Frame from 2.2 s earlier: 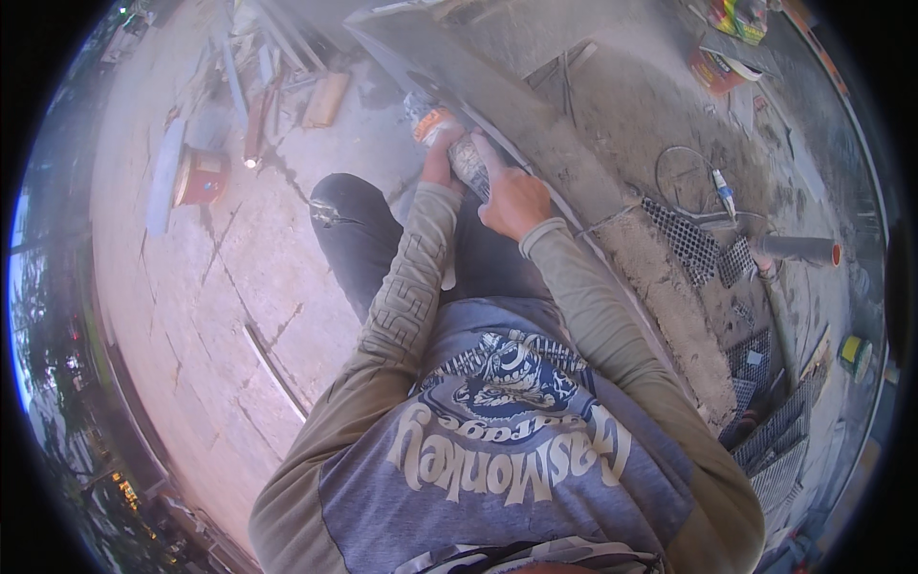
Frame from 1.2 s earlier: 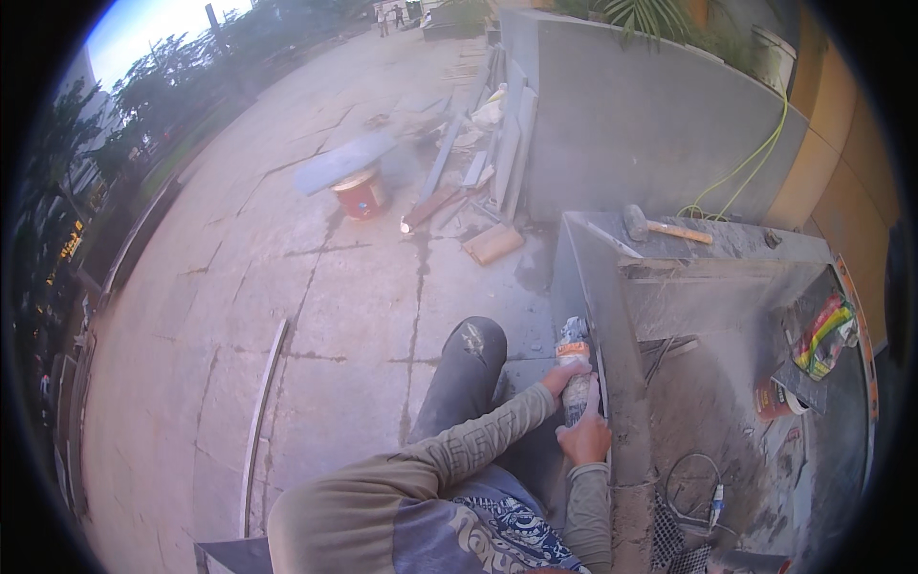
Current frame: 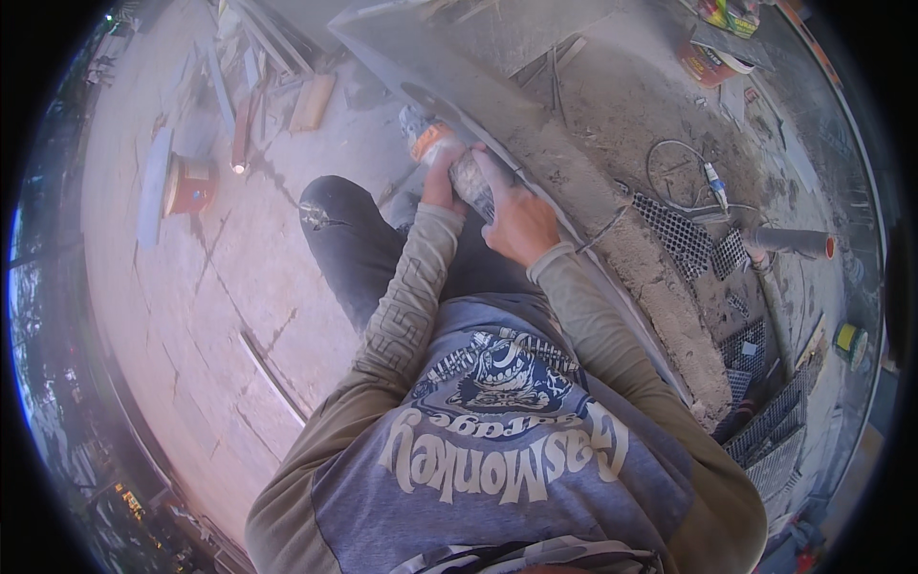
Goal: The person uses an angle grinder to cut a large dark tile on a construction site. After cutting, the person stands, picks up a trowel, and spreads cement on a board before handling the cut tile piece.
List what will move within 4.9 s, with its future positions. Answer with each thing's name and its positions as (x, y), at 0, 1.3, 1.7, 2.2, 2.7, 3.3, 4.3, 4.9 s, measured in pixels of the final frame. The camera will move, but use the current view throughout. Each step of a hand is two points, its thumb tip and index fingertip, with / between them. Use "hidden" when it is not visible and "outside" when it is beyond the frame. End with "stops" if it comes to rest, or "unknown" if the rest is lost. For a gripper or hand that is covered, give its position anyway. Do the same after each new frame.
right hand: (498, 223)/(484, 153) (504, 226)/(491, 155) (499, 214)/(485, 146) (506, 227)/(493, 155) (507, 228)/(494, 157) (501, 213)/(486, 146) (511, 236)/(500, 164) (505, 220)/(492, 150)

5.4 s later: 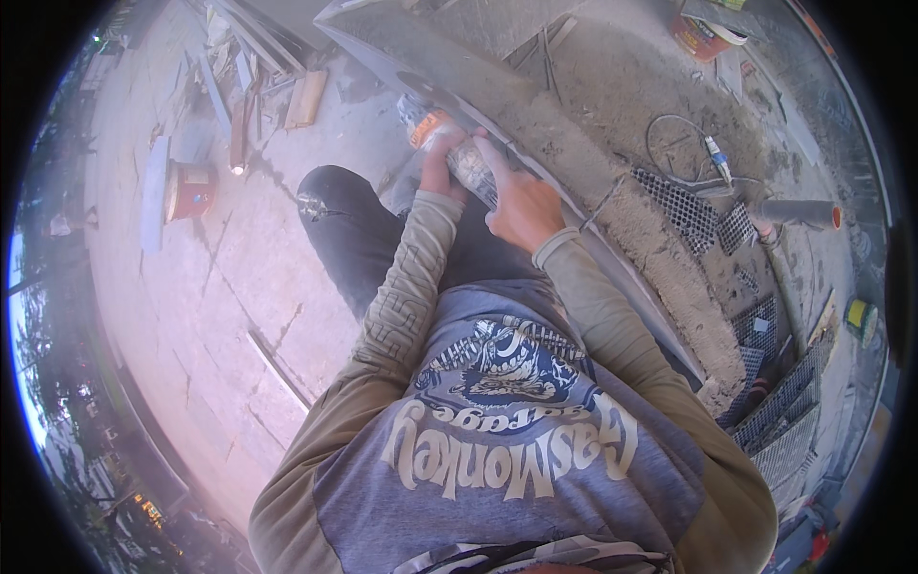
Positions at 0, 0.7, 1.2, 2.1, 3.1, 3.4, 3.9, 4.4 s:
orange and grey angle grinder: (449, 146) (447, 143) (447, 140) (454, 147) (463, 157) (460, 155) (451, 145) (463, 158)
left hand: (453, 134)/(465, 128) (454, 131)/(464, 128) (453, 129)/(461, 125) (459, 135)/(472, 132) (467, 144)/(483, 140) (466, 142)/(480, 138) (457, 132)/(468, 129) (469, 145)/(483, 139)
right hand: (504, 209)/(487, 139) (501, 207)/(484, 134) (500, 204)/(484, 134) (508, 212)/(489, 138) (515, 223)/(500, 149) (513, 219)/(497, 145) (506, 206)/(489, 136) (517, 224)/(501, 150)

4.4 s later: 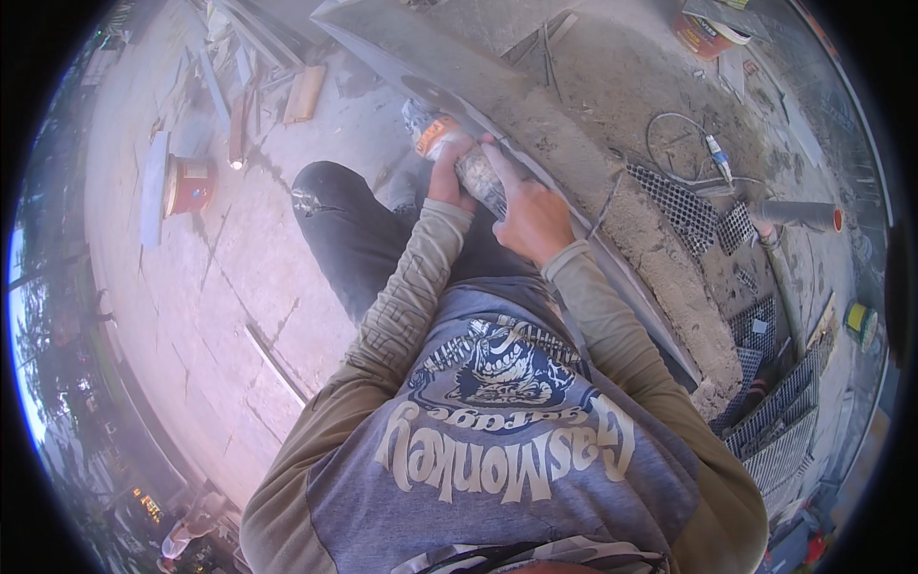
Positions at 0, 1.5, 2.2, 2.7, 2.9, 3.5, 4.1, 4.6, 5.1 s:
orange and grey angle grinder: (458, 154) (465, 160) (454, 146) (463, 160) (467, 163) (458, 149) (469, 165) (463, 156) (400, 96)
left hand: (464, 141)/(478, 135) (469, 148)/(487, 143) (459, 132)/(471, 130) (469, 148)/(482, 141) (471, 152)/(486, 144) (466, 138)/(477, 134) (475, 156)/(492, 149) (471, 144)/(483, 139) (400, 76)/(413, 72)
right hand: (511, 220)/(495, 145) (518, 228)/(503, 152) (506, 208)/(491, 137) (518, 225)/(502, 149) (520, 228)/(505, 153) (511, 213)/(496, 140) (523, 233)/(509, 156) (518, 221)/(502, 147) (475, 136)/(427, 70)

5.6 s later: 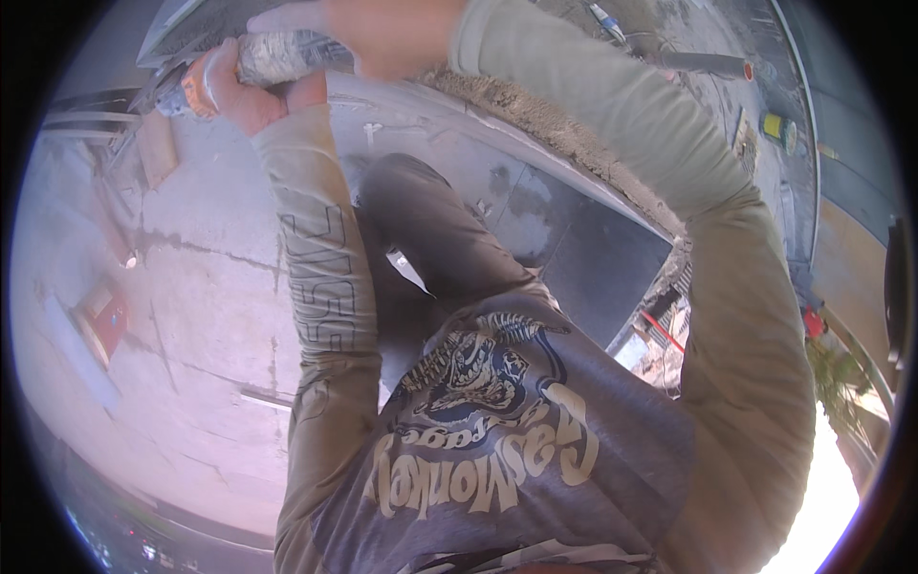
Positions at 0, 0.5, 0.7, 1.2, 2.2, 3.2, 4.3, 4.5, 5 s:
orange and grey angle grinder: (247, 69) (287, 68) (353, 105) (439, 151) (434, 148) (449, 159) (451, 158) (459, 162) (443, 152)
left hand: (228, 51)/(238, 35) (281, 50)/(300, 33) (351, 75)/(360, 64) (432, 130)/(433, 115) (433, 131)/(430, 117) (451, 140)/(454, 128) (451, 141)/(451, 126) (457, 144)/(454, 128) (443, 135)/(444, 120)
right hand: (365, 43)/(351, 31) (405, 90)/(322, 34) (454, 144)/(401, 74) (514, 194)/(487, 139) (504, 193)/(479, 136) (514, 203)/(492, 146) (517, 203)/(497, 147) (524, 207)/(505, 151) (513, 197)/(491, 139)

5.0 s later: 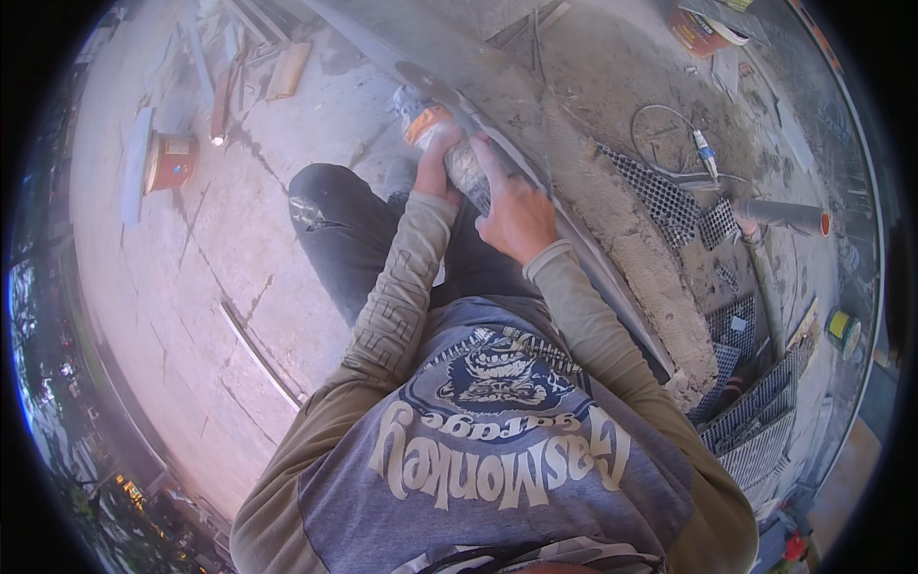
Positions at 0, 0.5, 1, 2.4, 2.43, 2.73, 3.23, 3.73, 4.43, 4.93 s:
orange and grey angle grinder: (443, 143) (445, 142) (460, 161) (450, 157) (450, 156) (446, 143) (456, 158) (460, 161) (450, 145) (466, 166)
left hand: (452, 131)/(467, 129) (449, 129)/(463, 126) (466, 149)/(480, 143) (459, 145)/(477, 143) (457, 145)/(474, 142) (450, 128)/(463, 127) (465, 145)/(479, 141) (466, 148)/(480, 145) (454, 133)/(468, 131) (472, 154)/(485, 148)
right hand: (492, 214)/(482, 140) (492, 213)/(482, 140) (503, 236)/(497, 159) (499, 228)/(490, 155) (498, 227)/(489, 154) (495, 210)/(485, 138) (505, 233)/(498, 156) (507, 234)/(499, 160) (499, 220)/(489, 147) (515, 242)/(507, 165)

